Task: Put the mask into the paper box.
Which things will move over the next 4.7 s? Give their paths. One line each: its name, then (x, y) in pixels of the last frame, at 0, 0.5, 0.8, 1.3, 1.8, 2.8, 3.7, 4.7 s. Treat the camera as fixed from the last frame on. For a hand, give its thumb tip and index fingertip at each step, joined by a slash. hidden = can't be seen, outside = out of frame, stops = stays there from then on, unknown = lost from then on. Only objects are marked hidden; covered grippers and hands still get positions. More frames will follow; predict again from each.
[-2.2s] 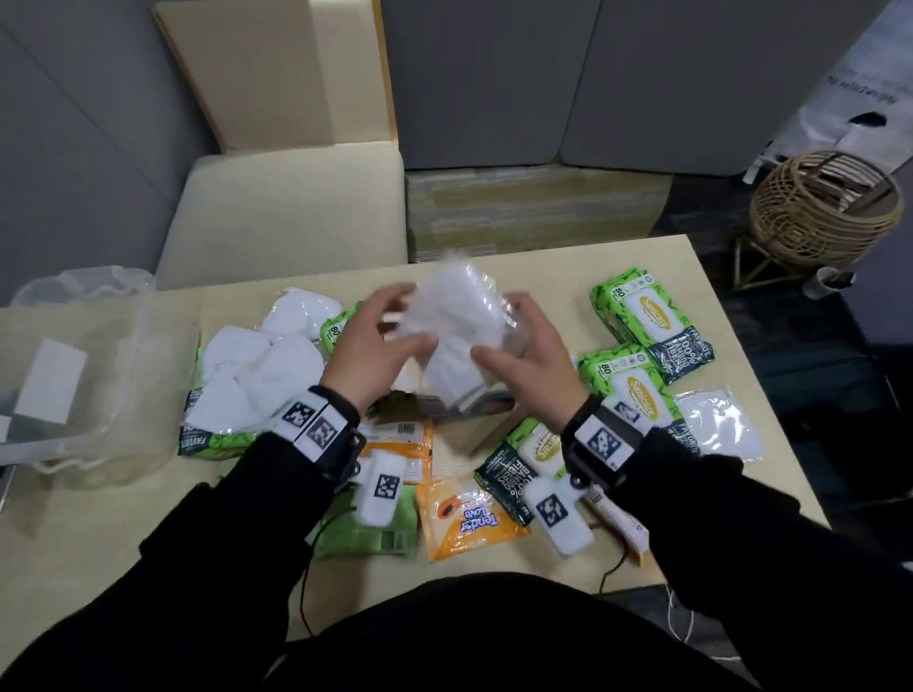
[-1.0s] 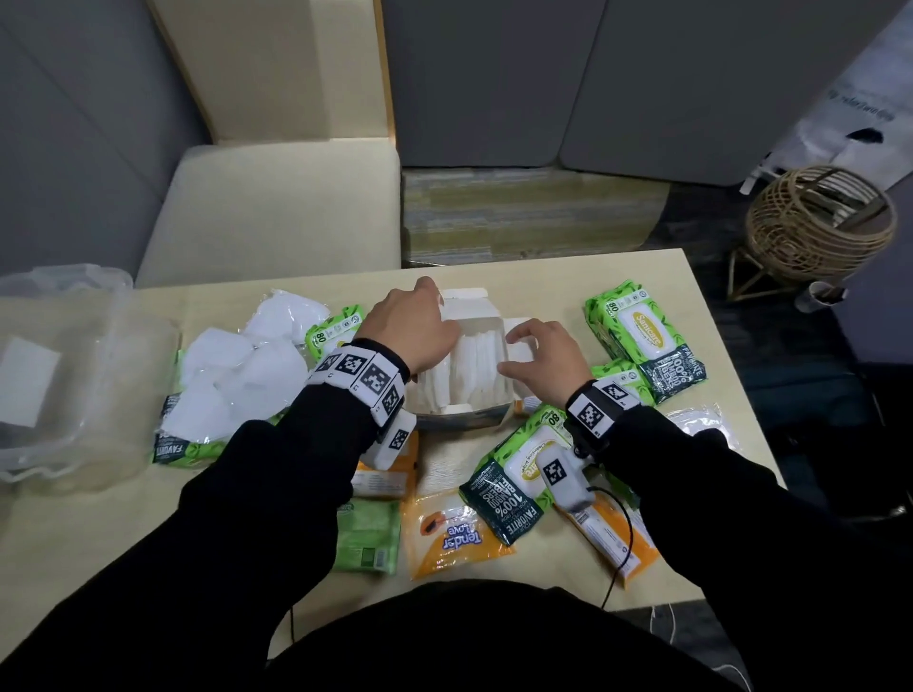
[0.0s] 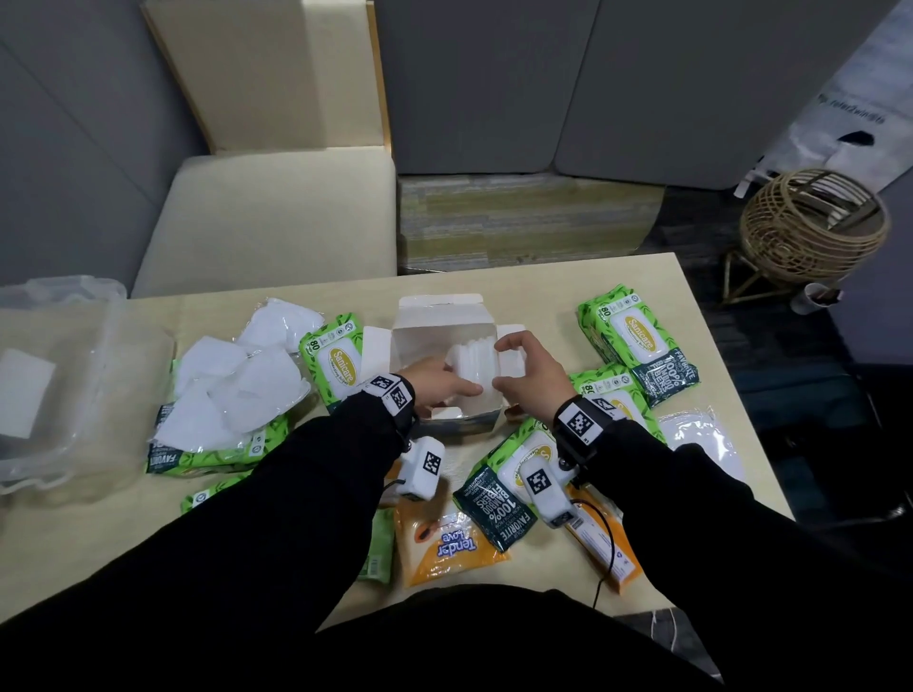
wrapped white mask: (262, 388) (262, 388) (262, 388) (262, 388) (262, 388) (239, 396) (243, 367) (274, 421)
wrapped white mask: (195, 422) (195, 422) (195, 422) (195, 422) (197, 426) (201, 435) (107, 343) hidden
left hand: (485, 387)/(461, 387) (485, 375)/(462, 372) (446, 380)/(448, 366) (455, 385)/(445, 356) (269, 344)/(271, 335) (209, 452)/(199, 423) (99, 350)/(102, 324) (188, 373)/(172, 352)
right hand: (499, 382)/(499, 349) (499, 362)/(506, 339) (490, 353)/(488, 321) (512, 366)/(506, 347) (359, 341)/(349, 333) (250, 427)/(258, 386) (267, 340)/(281, 327) (293, 436)/(298, 412)

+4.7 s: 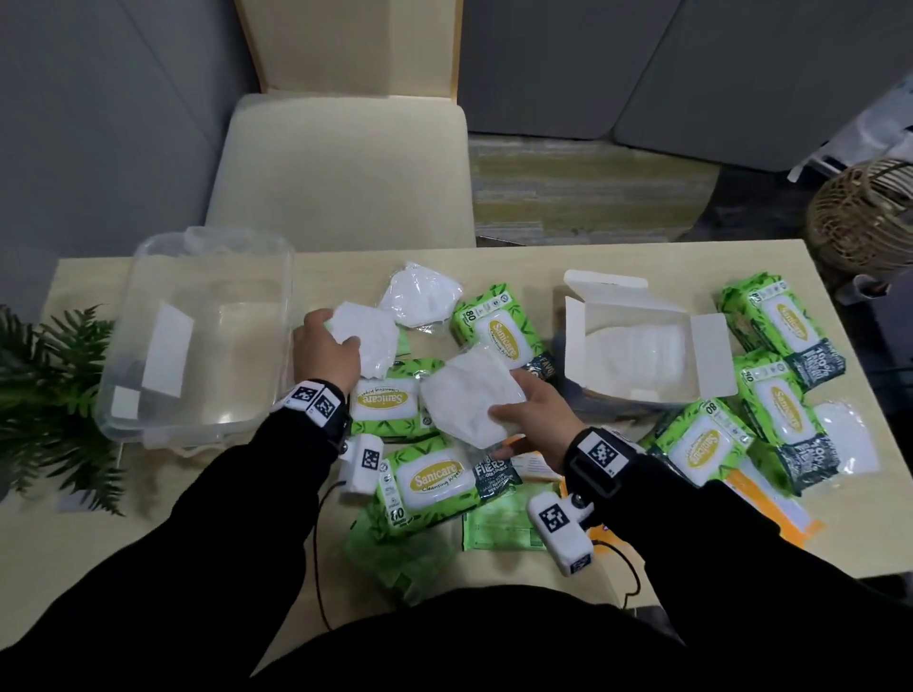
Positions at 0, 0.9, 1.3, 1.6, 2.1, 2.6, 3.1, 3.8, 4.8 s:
wrapped white mask: (472, 395) (478, 356) (472, 352) (478, 350) (477, 340) (480, 348) (565, 348) (690, 350) (645, 367)
wrapped white mask: (364, 337) (421, 331) hidden hidden hidden hidden hidden hidden hidden
wrapped white mask: (421, 295) (421, 295) (421, 295) (424, 295) (410, 281) (426, 288) (472, 314) (583, 322) (622, 357)
left hand: (352, 339)/(329, 315) (414, 358)/(399, 345) (436, 338)/(398, 327) (401, 296)/(372, 281) (407, 301)/(386, 297) (402, 286)/(391, 263) (448, 319)/(444, 297) (555, 337)/(551, 314) (632, 382)/(627, 339)
right hand: (490, 411)/(487, 386) (484, 370)/(483, 353) (481, 379)/(491, 352) (485, 378)/(497, 354) (485, 366)/(497, 346) (483, 362)/(492, 339) (576, 352)/(564, 347) (737, 326)/(686, 326) (659, 406)/(654, 376)

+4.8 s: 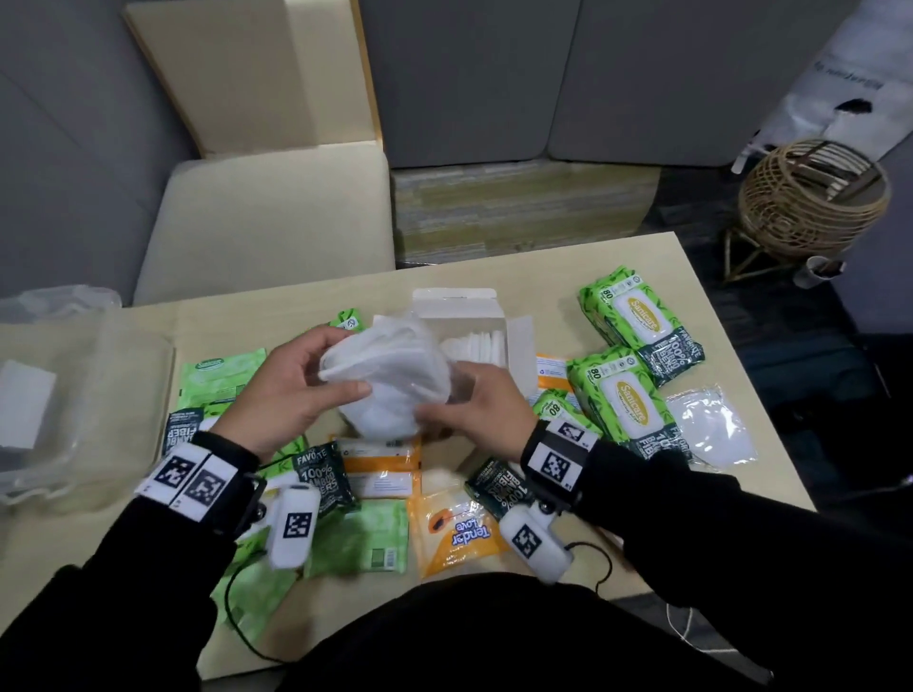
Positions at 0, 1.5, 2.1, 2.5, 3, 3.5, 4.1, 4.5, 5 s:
wrapped white mask: (388, 375) (422, 277) (437, 309) (439, 357) (421, 371) hidden hidden hidden hidden
wrapped white mask: (385, 368) (421, 274) (430, 306) (431, 354) (413, 369) hidden hidden hidden hidden
blue and white KN95 paper box: (471, 342) (471, 342) (471, 342) (471, 342) (471, 342) (471, 342) (454, 365) stops
left hand: (372, 391)/(365, 351) (403, 299)/(395, 265) (413, 315)/(417, 289) (422, 344)/(435, 309) (413, 335)/(412, 324) (447, 373)/(436, 376) (465, 373)/(455, 378) (473, 371)/(456, 369) (452, 361)/(437, 363)
right hand: (420, 412)/(420, 383) (477, 293)/(476, 284) (466, 319)/(474, 300) (446, 377)/(462, 358) (425, 378)/(437, 391) (502, 333)/(498, 313) (507, 357)/(502, 343) (506, 361)/(500, 344) (561, 354)/(559, 347)

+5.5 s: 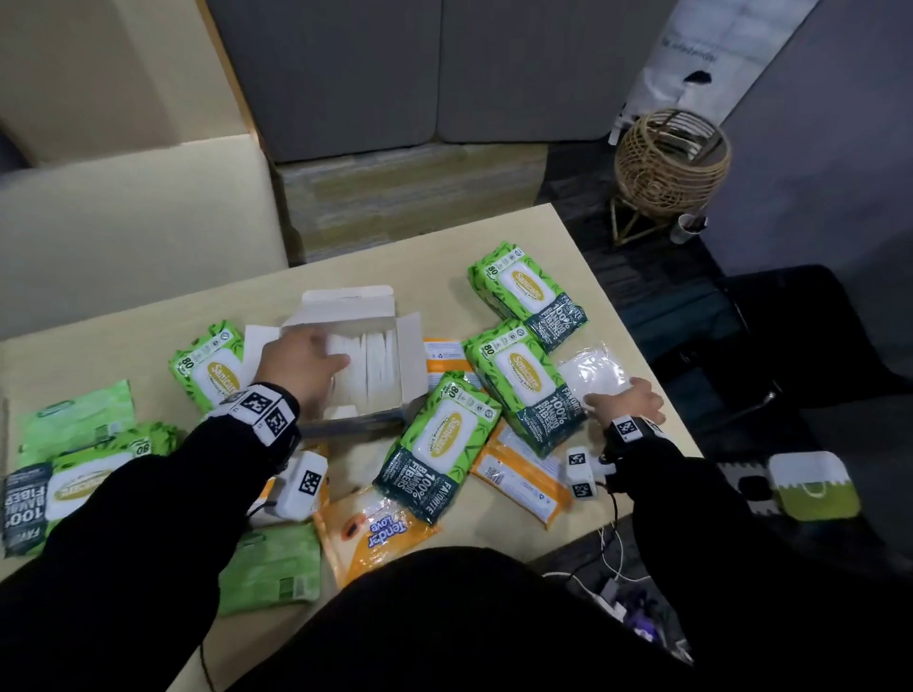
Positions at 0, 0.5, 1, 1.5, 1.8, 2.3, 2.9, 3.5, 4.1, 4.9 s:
wrapped white mask: (595, 378) (608, 346) (382, 329) (294, 349) (283, 303) (264, 362) hidden hidden hidden hidden
left hand: (343, 358)/(328, 344) (284, 367)/(300, 354) (325, 333)/(316, 303) (270, 361)/(245, 330) (286, 323)/(271, 291) (238, 339)/(257, 312) (258, 338)/(270, 334) (314, 356)/(311, 362) (282, 370)/(288, 363) (284, 393)/(293, 360)
right hand: (587, 401)/(630, 389) (617, 360)/(631, 353) (421, 321)/(422, 303) (336, 337)/(348, 333) (287, 310)/(309, 299) (302, 335)/(291, 329) (406, 312)/(399, 306) (396, 327)/(392, 327) (382, 347)/(387, 307) (401, 342)/(376, 325)

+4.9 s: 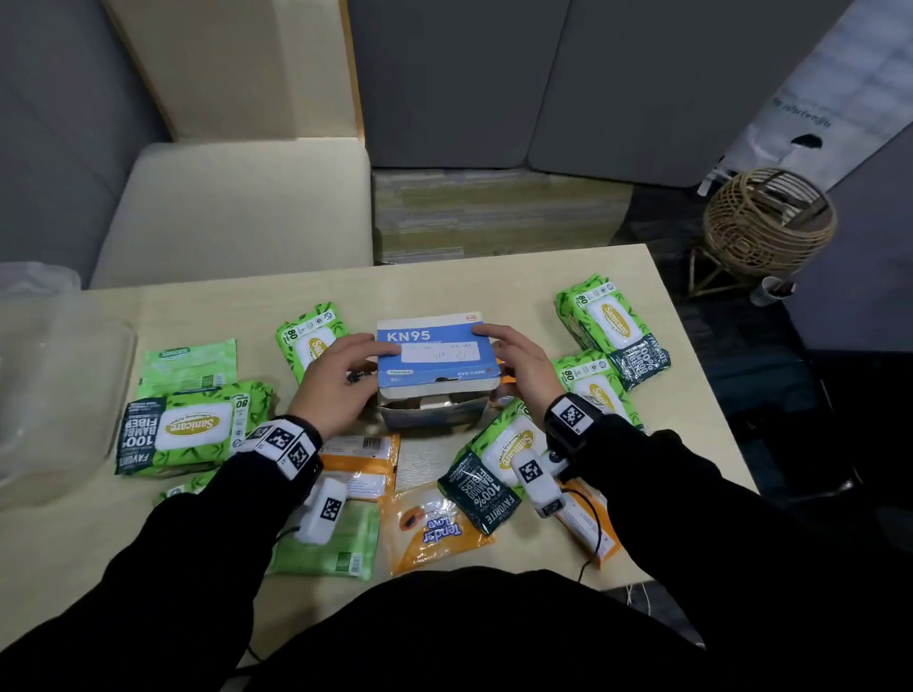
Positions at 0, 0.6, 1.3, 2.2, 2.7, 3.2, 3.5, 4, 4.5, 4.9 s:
blue and white KN95 paper box: (435, 368) (433, 358) (433, 342) (433, 339) stops
left hand: (382, 378)/(397, 349) (394, 385)/(400, 363) (398, 363)/(395, 351) (395, 364)/(401, 360) (396, 365)/(406, 362) (430, 379)/(438, 370) (432, 375)/(442, 358) (429, 380)/(439, 371) (434, 377)/(436, 369) (431, 369)/(421, 346)
right hand: (496, 351)/(476, 331) (460, 386)/(463, 353) (451, 391)/(447, 390) (462, 375)/(449, 365) (462, 366)/(456, 359) (473, 360)/(473, 351) (482, 357)/(482, 343) (481, 363)/(487, 358) (463, 370)/(471, 353) (452, 364)/(470, 348)

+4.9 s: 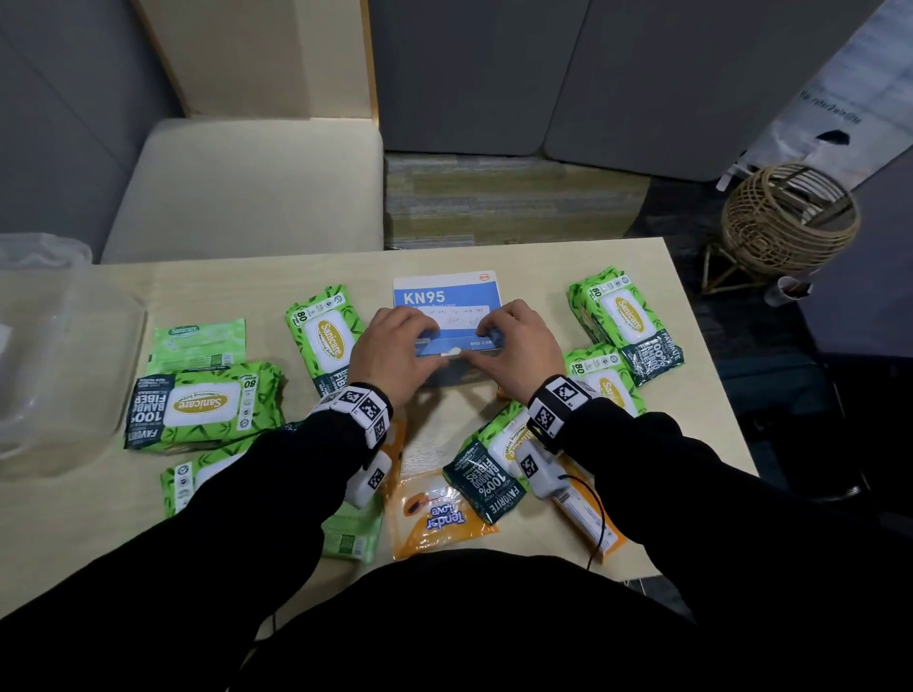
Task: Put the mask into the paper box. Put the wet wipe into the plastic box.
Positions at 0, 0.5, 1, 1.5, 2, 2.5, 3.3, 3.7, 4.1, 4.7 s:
blue and white KN95 paper box: (448, 322) (444, 320) (440, 313) (320, 323) outside outside outside outside stops
clear plastic box: (60, 354) (60, 354) (60, 354) (60, 354) (60, 354) (60, 354) (60, 354) (60, 354) (42, 338) (178, 234)
left hand: (442, 356)/(431, 333) (414, 367)/(413, 312) (419, 350)/(416, 314) (282, 315)/(235, 289) (13, 452)/(23, 468) outside outside outside (68, 395)/(61, 411) (115, 325)/(131, 333)
right hand: (462, 353)/(481, 337) (460, 362)/(494, 286) (467, 353)/(475, 294) (417, 347)/(402, 286) (199, 450)/(178, 370) (64, 527)/(20, 462) outside/(30, 481) (88, 449)/(92, 443) (59, 368)/(72, 381) (321, 286)/(324, 297)

